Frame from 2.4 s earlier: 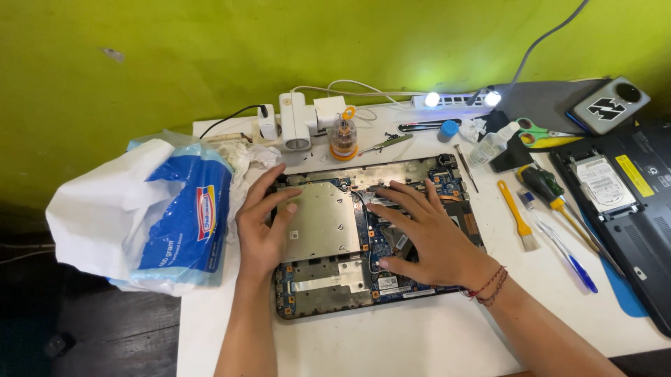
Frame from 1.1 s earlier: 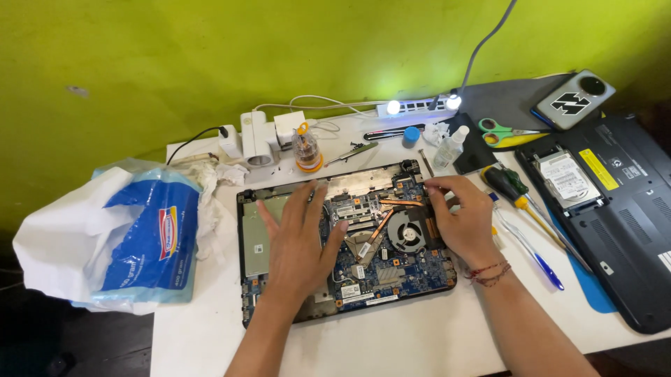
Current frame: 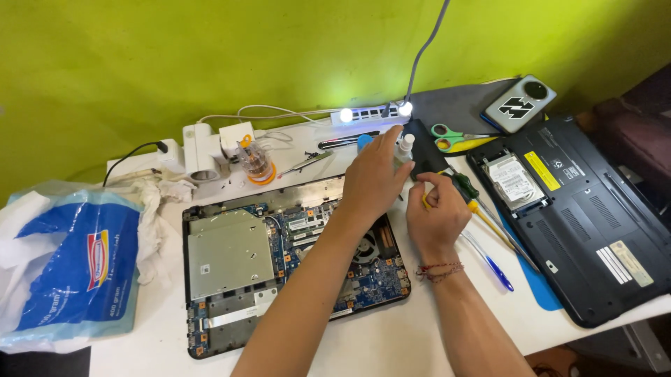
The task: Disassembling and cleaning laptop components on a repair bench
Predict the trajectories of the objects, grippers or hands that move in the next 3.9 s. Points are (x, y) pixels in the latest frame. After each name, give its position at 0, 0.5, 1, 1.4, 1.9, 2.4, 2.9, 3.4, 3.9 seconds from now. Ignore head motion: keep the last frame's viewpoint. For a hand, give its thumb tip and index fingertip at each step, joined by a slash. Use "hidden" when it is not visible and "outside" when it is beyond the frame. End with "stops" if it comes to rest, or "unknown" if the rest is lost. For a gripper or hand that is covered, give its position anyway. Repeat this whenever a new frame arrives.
small clear spray bottle: (404, 153) (359, 128) (347, 131) (426, 156) (467, 180) (465, 178) (455, 179) (435, 192) (411, 201)
black rectangular plastic cover panel: (425, 149) (425, 149) (425, 149) (425, 149) (425, 143) (423, 139) (409, 127) (315, 187) (303, 199)
left hand: (410, 165)/(400, 126) (367, 143)/(355, 120) (356, 148)/(343, 127) (442, 168)/(425, 140) (429, 179)/(431, 157) (416, 174)/(425, 158) (383, 132)/(385, 128) (274, 201)/(279, 193) (272, 223)/(272, 215)
right hand: (424, 183)/(420, 180) (405, 185)/(403, 178) (403, 181)/(405, 171) (410, 175)/(455, 142) (441, 186)/(487, 174) (438, 182)/(477, 167) (431, 185)/(463, 169) (419, 191)/(445, 165) (393, 208)/(411, 165)

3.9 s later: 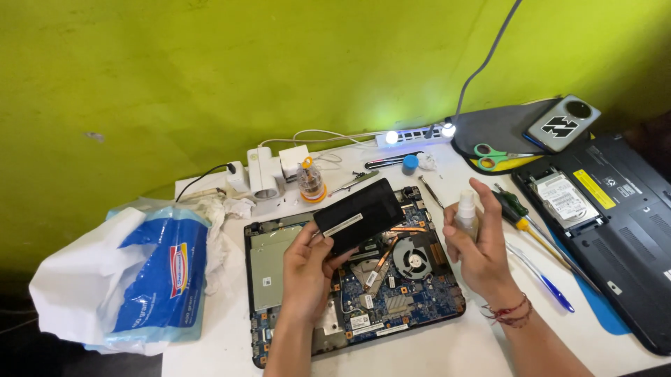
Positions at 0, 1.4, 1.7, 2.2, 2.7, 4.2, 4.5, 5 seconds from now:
small clear spray bottle: (467, 218) (372, 198) (371, 195) (363, 204) (371, 201) (454, 164) stops
black rectangular plastic cover panel: (359, 216) (305, 206) (303, 206) (304, 207) (299, 205) (332, 223) (346, 221) (333, 220)
blue and clear toothbrush: (536, 271) (536, 271) (536, 271) (536, 271) (536, 271) (536, 271) (536, 271) (544, 285)
left hand: (329, 238)/(330, 231) (303, 227)/(297, 204) (301, 227)/(294, 204) (303, 226)/(298, 206) (294, 226)/(290, 205) (308, 230)/(304, 229) (320, 235)/(313, 234) (312, 232)/(289, 225)
right hand: (449, 225)/(467, 183) (377, 193)/(356, 175) (374, 191)/(357, 171) (363, 204)/(347, 184) (371, 201)/(354, 177) (477, 126)/(513, 112) (489, 180)/(499, 200) (504, 226)/(515, 238)

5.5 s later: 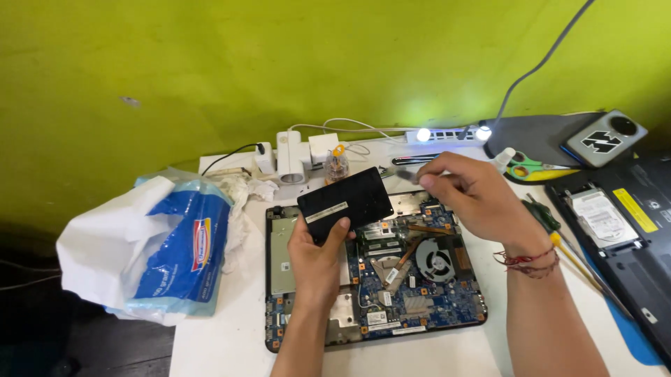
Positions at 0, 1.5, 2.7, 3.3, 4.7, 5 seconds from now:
black rectangular plastic cover panel: (345, 205) (323, 164) (323, 171) (314, 170) (324, 173) (321, 174)
blue and clear toothbrush: (446, 181) (407, 152) (395, 162) (396, 167) (404, 150) (403, 170)
left hand: (347, 219)/(333, 211) (275, 173)/(309, 137) (273, 172)/(313, 140) (264, 171)/(302, 139) (270, 170)/(314, 141) (266, 168)/(310, 141)
right hand: (429, 176)/(416, 177) (411, 181)/(400, 167) (394, 186)/(391, 178) (394, 194)/(389, 188) (404, 178)/(401, 173) (394, 197)/(391, 192)

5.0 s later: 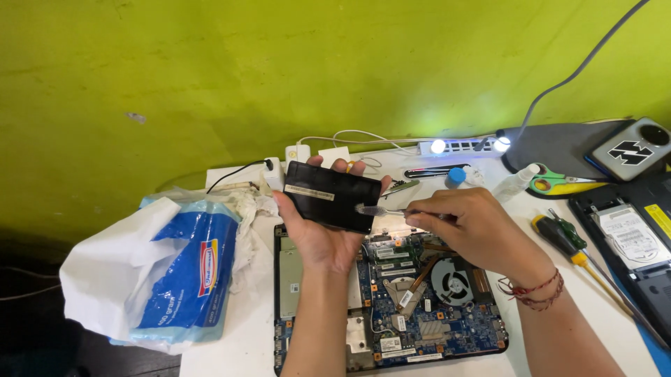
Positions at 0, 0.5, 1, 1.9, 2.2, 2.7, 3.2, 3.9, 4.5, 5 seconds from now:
black rectangular plastic cover panel: (331, 197) (323, 196) (337, 196) (348, 198) (355, 199) (363, 200) (371, 202) stops
blue and clear toothbrush: (428, 214) (429, 201) (425, 204) (397, 219) (405, 214) (396, 221) (398, 218) (396, 207) (399, 206) (414, 193)
left hand: (274, 193)/(320, 162) (266, 193)/(309, 162) (274, 199)/(328, 162) (266, 199)/(348, 162) (286, 186)/(357, 164) (309, 181)/(366, 163) (320, 178)/(380, 170) (305, 179)/(378, 173) (307, 178)/(380, 174) (308, 176)/(383, 171)
right hand: (410, 220)/(405, 214) (416, 208)/(410, 198) (411, 210)/(406, 201) (389, 228)/(410, 221) (391, 223)/(413, 220) (384, 229)/(405, 222) (385, 225)/(393, 200) (394, 215)/(403, 208) (397, 214)/(405, 207) (409, 198)/(421, 193)

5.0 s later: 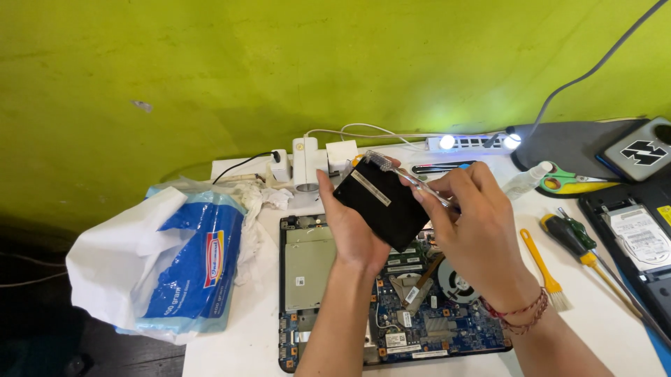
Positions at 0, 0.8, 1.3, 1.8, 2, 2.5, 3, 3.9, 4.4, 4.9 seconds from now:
black rectangular plastic cover panel: (381, 201) (372, 199) (369, 198) (385, 162) (373, 172) (373, 188) (395, 180) (414, 190) (408, 185) (400, 178)
blue and clear toothbrush: (426, 188) (410, 202) (448, 185) (447, 191) (409, 224) (428, 223) (431, 200) (462, 171) (462, 167) (450, 174)
left hand: (318, 169)/(395, 166) (306, 173)/(387, 165) (302, 176)/(374, 157) (348, 164)/(364, 143) (373, 165)/(350, 143) (350, 171)/(383, 140) (367, 168)/(408, 150) (393, 175)/(420, 152) (385, 174)/(407, 146) (374, 169)/(389, 137)
right hand: (420, 194)/(433, 190) (412, 209)/(424, 210) (421, 204)/(428, 199) (432, 195)/(445, 193) (400, 218)/(410, 212) (424, 224)/(439, 223) (423, 205)/(449, 204) (459, 166)/(485, 186) (456, 165)/(474, 186) (442, 174)/(465, 190)

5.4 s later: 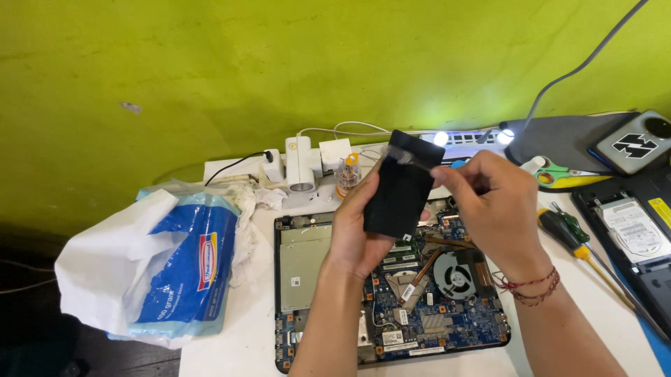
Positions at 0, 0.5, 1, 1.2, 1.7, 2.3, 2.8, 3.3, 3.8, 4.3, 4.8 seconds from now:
black rectangular plastic cover panel: (403, 185) (406, 187) (400, 185) (385, 175) (379, 174) (370, 177) (363, 173) (336, 169) (326, 166) (336, 168) (388, 177)
blue and clear toothbrush: (446, 175) (427, 187) (461, 161) (419, 196) (417, 201) (430, 191) (426, 199) (413, 220) (425, 212) (435, 199) (453, 170)
left hand: (379, 174)/(401, 154) (383, 178)/(407, 174) (376, 174)/(400, 145) (358, 167)/(380, 137) (349, 166)/(371, 129) (341, 166)/(370, 130) (332, 166)/(370, 129) (304, 166)/(341, 126) (292, 166)/(324, 123) (304, 163)/(341, 124) (365, 171)/(388, 138)
right hand: (438, 169)/(456, 191) (422, 182)/(447, 203) (459, 156)/(481, 186) (409, 194)/(434, 207) (410, 197)/(437, 212) (424, 191)/(446, 203) (417, 200)/(435, 202) (401, 219)/(421, 234) (411, 209)/(421, 225) (426, 195)/(433, 214) (454, 166)/(460, 192)

